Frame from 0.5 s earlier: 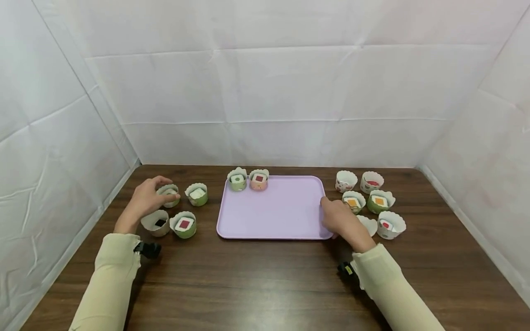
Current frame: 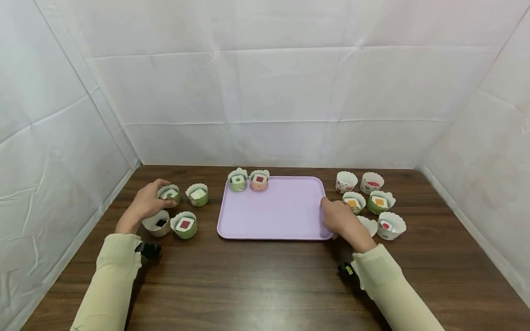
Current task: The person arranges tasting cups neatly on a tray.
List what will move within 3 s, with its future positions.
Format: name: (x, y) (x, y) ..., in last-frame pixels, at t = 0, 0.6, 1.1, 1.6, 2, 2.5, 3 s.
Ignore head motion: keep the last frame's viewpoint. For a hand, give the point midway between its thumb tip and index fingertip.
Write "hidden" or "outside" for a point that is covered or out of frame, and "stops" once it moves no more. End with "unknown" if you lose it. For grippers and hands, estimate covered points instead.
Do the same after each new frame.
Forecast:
green patterned paper cup with green-dotted white cube: (170, 196) (170, 196) (169, 195) (170, 184) (179, 179) (202, 179) (228, 172)
left hand: (179, 191) (178, 189) (176, 187) (178, 177) (187, 174) (210, 174) (235, 169)

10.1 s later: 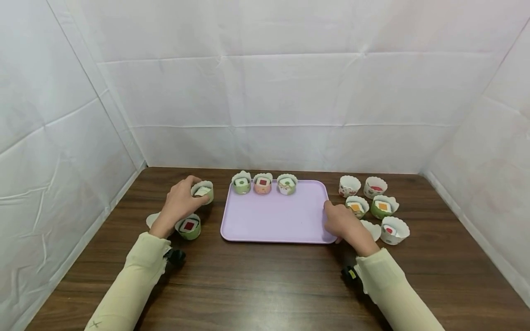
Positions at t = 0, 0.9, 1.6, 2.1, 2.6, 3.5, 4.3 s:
green paper cup with pale cube: (202, 192) (227, 194) (278, 195) (300, 194) (310, 188) stops
left hand: (209, 187) (235, 190) (281, 191) (304, 191) (313, 186) (314, 182) (316, 180)

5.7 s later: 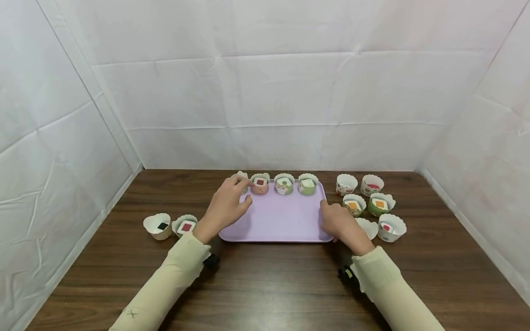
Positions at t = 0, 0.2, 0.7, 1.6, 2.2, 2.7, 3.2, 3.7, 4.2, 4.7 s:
pale pink paper cup with black-topped cube: (158, 226) (158, 226) (158, 226) (158, 226) (160, 226) (160, 226) (162, 219) (170, 202) (200, 193) (226, 193)
left hand: (254, 192) (242, 193) (211, 196) (180, 212) (175, 225) (175, 225) (175, 216) (183, 197) (212, 189) (237, 190)

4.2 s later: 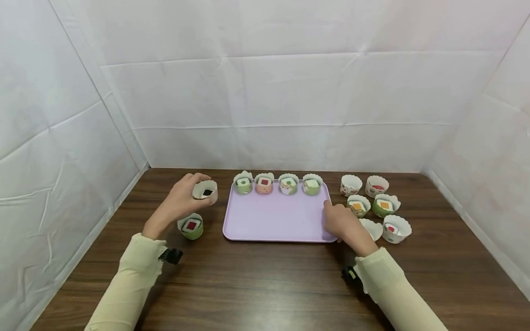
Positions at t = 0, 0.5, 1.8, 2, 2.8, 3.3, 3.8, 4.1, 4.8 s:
pale pink paper cup with black-topped cube: (205, 192) (231, 192) (242, 203) stops
left hand: (217, 188) (241, 189) (249, 198) (249, 198) (250, 197) (239, 189) (217, 191) (207, 196) (203, 216)

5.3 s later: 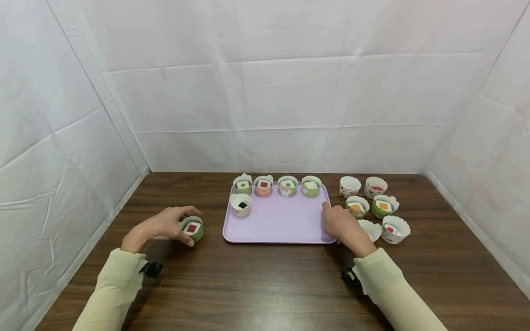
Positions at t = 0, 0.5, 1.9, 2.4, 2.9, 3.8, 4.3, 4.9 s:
green paper cup with dark-red-topped cube: (191, 229) (191, 228) (193, 221) (198, 211) (209, 204) (246, 189) (261, 192) (265, 200)
left hand: (203, 227) (204, 228) (202, 216) (206, 207) (218, 200) (254, 187) (268, 190) (270, 198)

